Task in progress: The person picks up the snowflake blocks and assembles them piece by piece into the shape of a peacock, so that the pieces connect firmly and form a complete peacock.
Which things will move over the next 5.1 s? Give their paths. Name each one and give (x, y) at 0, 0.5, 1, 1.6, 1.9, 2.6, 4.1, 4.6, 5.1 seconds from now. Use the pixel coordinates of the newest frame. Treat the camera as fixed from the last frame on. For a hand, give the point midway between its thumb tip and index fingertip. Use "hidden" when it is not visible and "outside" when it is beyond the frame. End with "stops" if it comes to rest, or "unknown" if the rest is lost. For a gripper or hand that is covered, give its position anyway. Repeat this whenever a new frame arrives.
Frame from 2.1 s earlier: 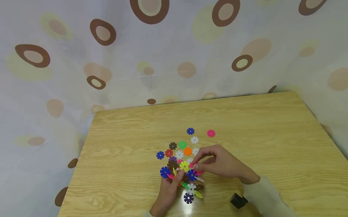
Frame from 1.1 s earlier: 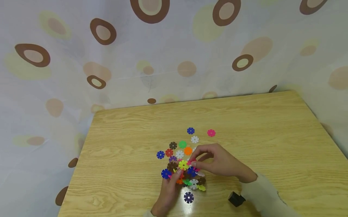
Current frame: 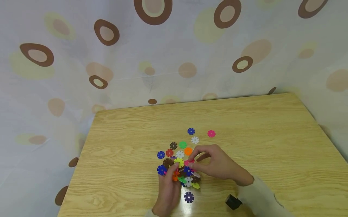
white snowflake block: (191, 160) (191, 160) (191, 160) (191, 160) (191, 160) hidden (198, 151) (191, 155) (191, 160)
right hand: (193, 163) (192, 164) (195, 164) (193, 154) (202, 157) (196, 168) (202, 151) (197, 154) (197, 159)

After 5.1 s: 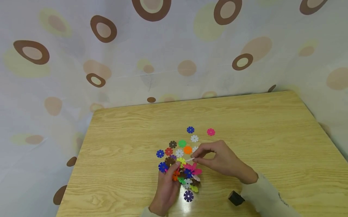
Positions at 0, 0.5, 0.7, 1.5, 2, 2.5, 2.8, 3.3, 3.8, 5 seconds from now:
white snowflake block: (195, 149) (195, 149) (195, 149) (195, 149) (195, 149) (201, 154) (202, 156) (200, 154) (193, 154) (190, 160)
right hand: (196, 158) (196, 158) (196, 158) (195, 156) (198, 150) (200, 154) (203, 155) (202, 152) (199, 152) (196, 158)

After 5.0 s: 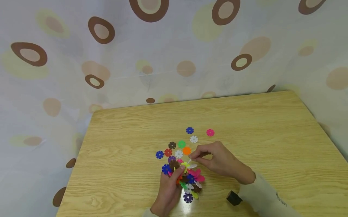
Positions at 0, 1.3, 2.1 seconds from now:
multicolored snowflake block assembly: (184, 177) (182, 172) (176, 167)
pink snowflake block: (192, 172) (188, 164) (190, 162)
white snowflake block: (193, 166) hidden (181, 154)
white snowflake block: (189, 162) (186, 157) (176, 150)
left hand: (187, 163) (183, 157) (179, 155)
right hand: (195, 159) (195, 155) (190, 163)

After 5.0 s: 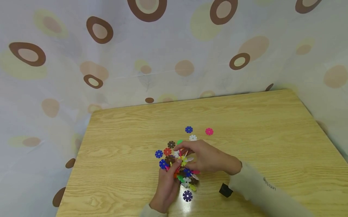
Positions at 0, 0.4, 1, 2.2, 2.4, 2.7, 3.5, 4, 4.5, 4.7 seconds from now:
multicolored snowflake block assembly: (181, 171) (180, 170) (179, 169) (180, 163) (181, 162) (183, 162) (182, 174) (186, 177) (185, 180) (185, 180)
pink snowflake block: (181, 153) (180, 153) (178, 153) (179, 147) (179, 146) (182, 148) (185, 158) (191, 163) stops
white snowflake block: (190, 159) (188, 160) (187, 159) (188, 150) (188, 150) (192, 151) (192, 166) (197, 174) stops
white snowflake block: (186, 154) (185, 154) (183, 153) (184, 145) (184, 145) (188, 146) (191, 160) (197, 167) stops
white snowflake block: (193, 138) (193, 138) (193, 138) (193, 138) (193, 138) (193, 138) (193, 138) (193, 138) (193, 142) (191, 153)
left hand: (184, 156) (183, 156) (181, 156) (181, 153) (181, 153) (183, 154) (185, 160) (188, 164) (184, 159) (183, 158)
right hand: (184, 157) (182, 156) (180, 155) (192, 142) (196, 150) (196, 160) (205, 147) (196, 138) (199, 143) (196, 150)

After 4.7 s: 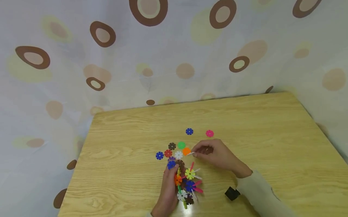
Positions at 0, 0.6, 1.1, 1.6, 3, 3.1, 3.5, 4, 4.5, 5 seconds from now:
multicolored snowflake block assembly: (185, 181) (185, 181) (185, 179) (185, 179) (184, 176) (183, 176) (183, 175) (180, 174) (182, 174) (192, 183)
pink snowflake block: (192, 166) (192, 166) hidden hidden hidden hidden hidden hidden (187, 159) (203, 173)
white snowflake block: (198, 177) (198, 176) (197, 172) (198, 172) (196, 168) (196, 168) (195, 168) (194, 168) (193, 168) (206, 185)
white snowflake block: (198, 171) (197, 170) hidden hidden hidden hidden hidden hidden (192, 161) (207, 178)
white snowflake block: (191, 154) (188, 161) (184, 159) (184, 161) (181, 161) (181, 160) (180, 160) (176, 159) (178, 159) (194, 171)
left hand: (183, 159) (184, 160) (183, 161) (182, 160) (180, 159) (179, 159) (178, 158) (175, 157) (177, 157) (189, 165)
right hand: (196, 152) (193, 159) (188, 158) (189, 160) (187, 160) (188, 160) (187, 159) (182, 157) (195, 146) (192, 153)

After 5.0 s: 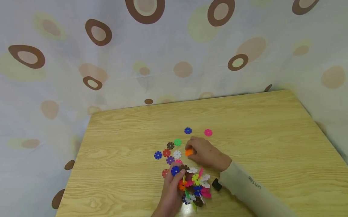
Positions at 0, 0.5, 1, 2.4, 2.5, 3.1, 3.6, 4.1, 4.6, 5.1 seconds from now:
multicolored snowflake block assembly: (191, 183) (189, 183) (187, 181) (186, 180) (186, 181) (187, 182) (185, 182) (184, 182) stops
pink snowflake block: (201, 172) (198, 173) (196, 170) (194, 169) (194, 169) (196, 171) (195, 174) (194, 174) stops
white snowflake block: (205, 184) (203, 185) (201, 181) (199, 180) (199, 180) (200, 182) (198, 186) (196, 186) (196, 184) (195, 183)
white snowflake block: (206, 178) (203, 178) (201, 174) (199, 173) (198, 173) (200, 176) (199, 179) (197, 179) stops
orange snowflake block: (189, 153) (190, 154) (188, 162) (186, 162) (186, 163) (188, 165) (188, 167) (186, 167) stops
white snowflake block: (177, 154) (177, 154) (177, 154) (177, 154) (177, 154) (178, 158) (185, 154) (184, 161) stops
right hand: (190, 153) (196, 152) (195, 159) (183, 150) (181, 152) (183, 154) (191, 152) (191, 158) stops

